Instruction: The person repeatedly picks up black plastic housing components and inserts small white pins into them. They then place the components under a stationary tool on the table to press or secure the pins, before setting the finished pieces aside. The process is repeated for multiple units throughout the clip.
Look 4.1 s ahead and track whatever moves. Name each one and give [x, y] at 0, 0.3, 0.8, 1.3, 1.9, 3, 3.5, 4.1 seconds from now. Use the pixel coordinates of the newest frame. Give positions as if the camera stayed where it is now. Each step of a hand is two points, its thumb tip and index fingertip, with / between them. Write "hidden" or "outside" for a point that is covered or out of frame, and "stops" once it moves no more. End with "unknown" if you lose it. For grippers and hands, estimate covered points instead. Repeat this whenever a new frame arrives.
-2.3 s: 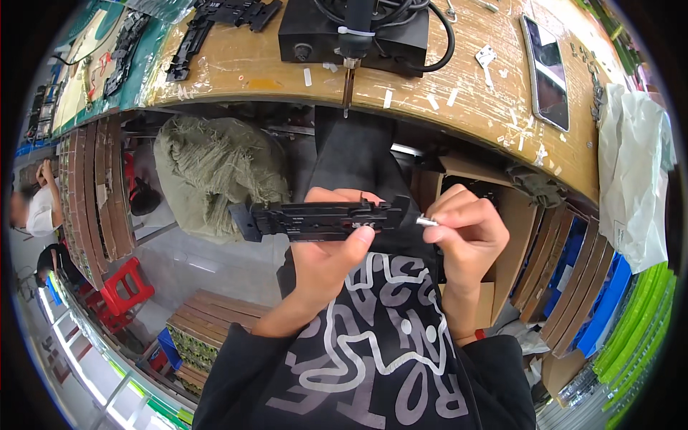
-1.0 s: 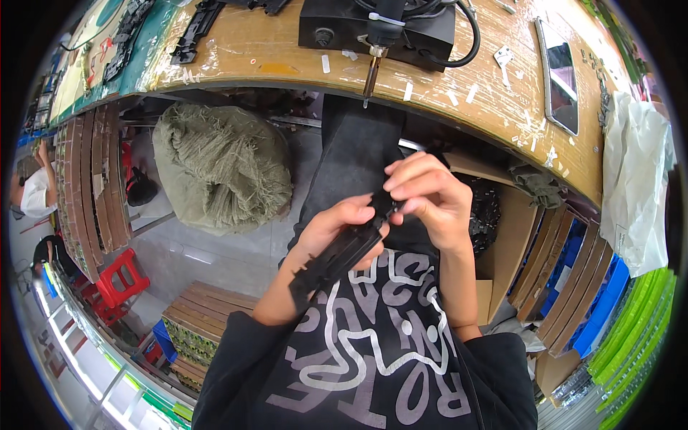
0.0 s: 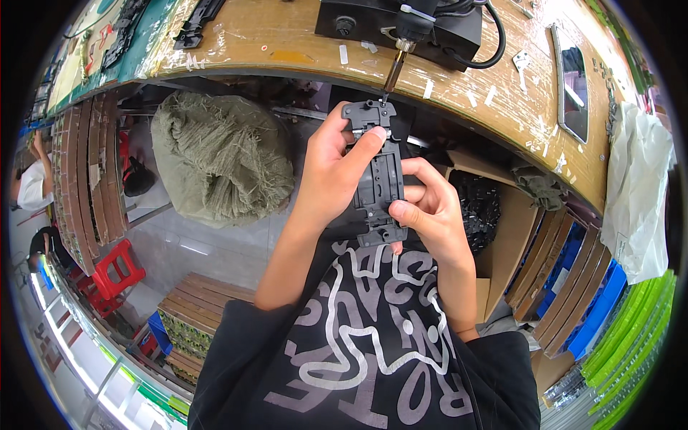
black plastic housing: [376, 174] [376, 174] [376, 171] [375, 165] [376, 163] [377, 169] [476, 197] hidden
black plastic housing: [200, 19] [200, 19] [200, 19] [200, 19] [200, 19] [200, 19] [200, 19] [180, 15]
left hand: [380, 130]/[379, 119] [382, 131]/[380, 120] [383, 130]/[380, 118] [382, 126]/[378, 115] [381, 123]/[377, 112] [382, 129]/[380, 115] [222, 39]/[192, 34] [172, 34]/[171, 5]
right hand: [392, 202]/[389, 173] [392, 201]/[386, 173] [392, 198]/[386, 170] [393, 192]/[386, 165] [394, 189]/[387, 163] [393, 196]/[387, 168] [470, 199]/[478, 196] [569, 194]/[569, 184]

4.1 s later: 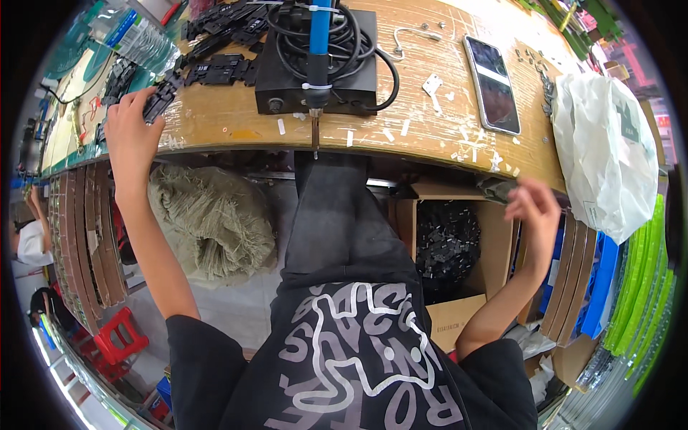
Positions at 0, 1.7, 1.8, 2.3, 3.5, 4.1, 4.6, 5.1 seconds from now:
black plastic housing: [160, 98] [358, 244] [359, 244] [350, 260] [324, 214] [323, 213] [322, 210] [321, 207]
left hand: [156, 115]/[152, 89] [360, 257]/[364, 239] [360, 257]/[363, 239] [345, 243]/[357, 233] [315, 177]/[318, 168] [316, 174]/[317, 168] [315, 172]/[315, 167] [314, 168]/[315, 163]
right hand: [520, 188]/[519, 178] [400, 214]/[402, 200] [399, 214]/[401, 201] [389, 225]/[384, 215] [338, 216]/[336, 198] [338, 215]/[337, 195] [337, 212]/[335, 193] [336, 208]/[333, 190]

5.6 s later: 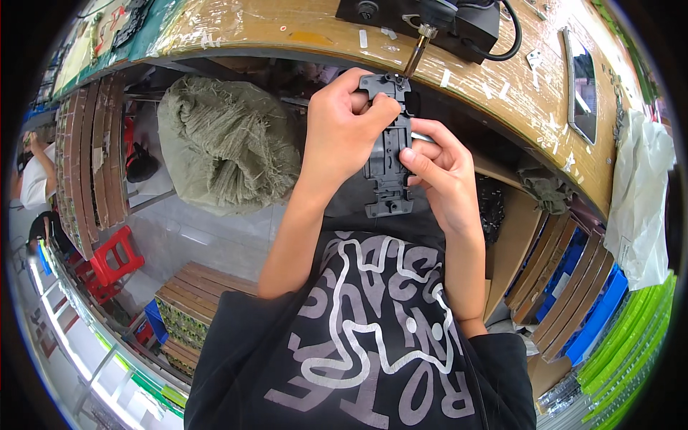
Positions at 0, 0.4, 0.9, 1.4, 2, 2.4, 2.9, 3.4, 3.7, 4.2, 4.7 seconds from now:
black plastic housing: outside outside outside outside outside outside [278, 131] [388, 192] [396, 181] [389, 204] [380, 215]
small silver-white pin: hidden hidden hidden hidden hidden hidden hidden [554, 148] [476, 202] [459, 195] [454, 197]
left hand: [389, 100]/[387, 92] [392, 103]/[389, 99] [385, 99]/[386, 92] [386, 110]/[383, 107] outside outside [239, 102]/[293, 73] [380, 165]/[419, 145] [418, 193]/[379, 106] [428, 217]/[420, 164] [424, 225]/[424, 183]
right hand: [403, 151]/[401, 125] [409, 153]/[406, 130] [407, 151]/[403, 134] [406, 157]/[406, 143] [498, 220]/[502, 221] [620, 150]/[623, 143] [594, 61]/[596, 63] [552, 155]/[563, 144] [467, 211]/[490, 204] [453, 198]/[470, 195] [449, 199]/[467, 197]

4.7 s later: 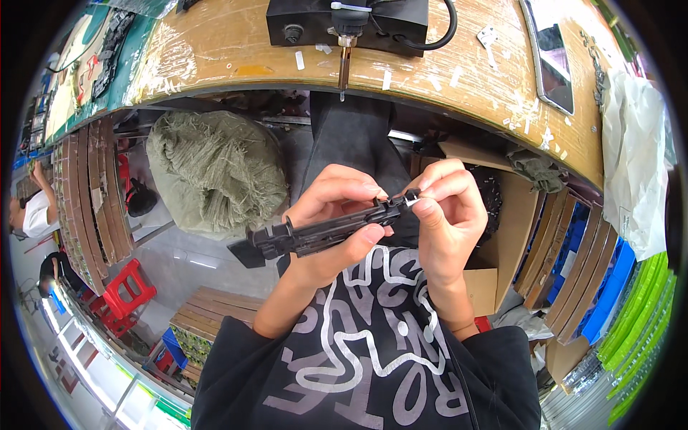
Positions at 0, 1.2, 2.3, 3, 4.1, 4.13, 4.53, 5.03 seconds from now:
black plastic housing: [328, 231] [333, 173] [342, 168] [340, 162] [342, 162] [342, 161] [397, 157] hidden
left hand: [383, 232]/[371, 193] [330, 131]/[334, 123] [335, 123]/[338, 118] [335, 120]/[333, 120] [336, 117]/[335, 112] [335, 117]/[335, 111] [303, 105]/[307, 97] outside
right hand: [408, 202]/[426, 198] [370, 167]/[368, 144] unknown

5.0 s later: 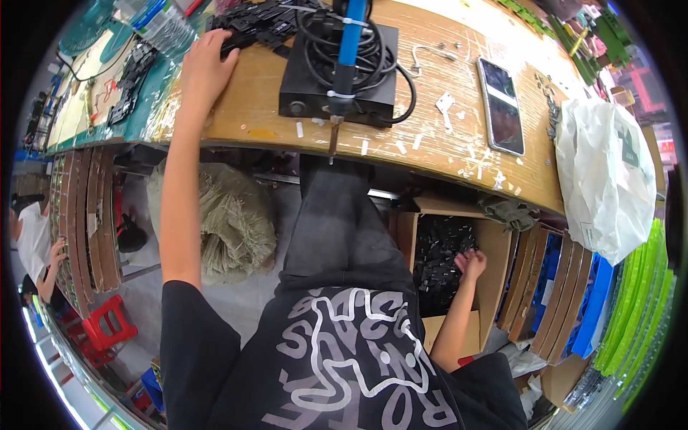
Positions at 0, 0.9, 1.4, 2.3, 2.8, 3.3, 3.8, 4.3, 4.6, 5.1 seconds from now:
black plastic housing: [226, 45] [189, 94] [244, 199] [365, 269] [359, 268] [357, 269] [349, 268] [323, 271] [335, 239] [332, 220]
small silver-white pin: hidden hidden hidden [396, 239] [389, 247] [387, 250] [381, 247] hidden hidden hidden
left hand: [234, 48]/[228, 33] [178, 87]/[194, 76] [235, 204]/[279, 162] [366, 290]/[371, 288] [357, 290]/[358, 284] [354, 292]/[358, 283] [352, 288]/[349, 280] [346, 237]/[363, 248] [332, 207]/[338, 200] [328, 181]/[333, 177]
right hand: [473, 248]/[479, 249] [541, 83]/[543, 85] [557, 114]/[558, 107] [401, 239]/[407, 232] [400, 246]/[402, 243] [401, 250]/[401, 246] [392, 248]/[381, 238] [373, 234]/[361, 228] [362, 215]/[359, 200] [353, 239]/[350, 218]

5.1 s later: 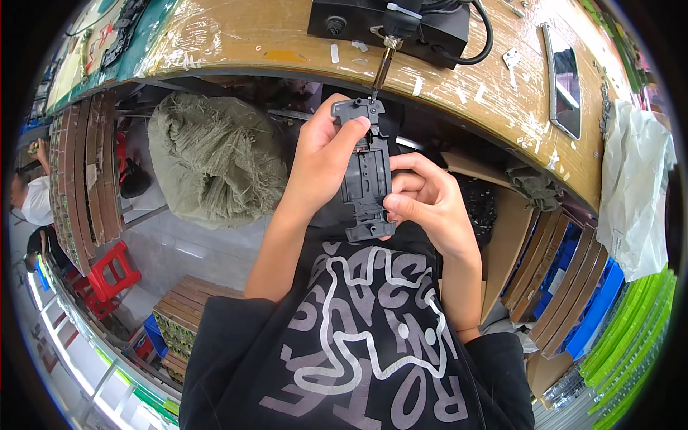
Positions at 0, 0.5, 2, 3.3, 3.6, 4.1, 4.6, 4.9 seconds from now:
black plastic housing: [367, 172] [366, 169] [365, 162] [365, 164] [366, 158] [384, 167] [455, 231] hidden
left hand: [362, 121]/[368, 118] [363, 120]/[369, 119] [363, 110]/[366, 109] [363, 113]/[367, 109] [363, 109]/[367, 106] [354, 122]/[352, 123] outside outside
right hand: [388, 198]/[385, 170] [387, 198]/[386, 167] [390, 186]/[389, 160] [388, 191]/[388, 163] [389, 184]/[388, 159] [403, 191]/[403, 171] [468, 227]/[472, 230] [559, 210]/[573, 212]

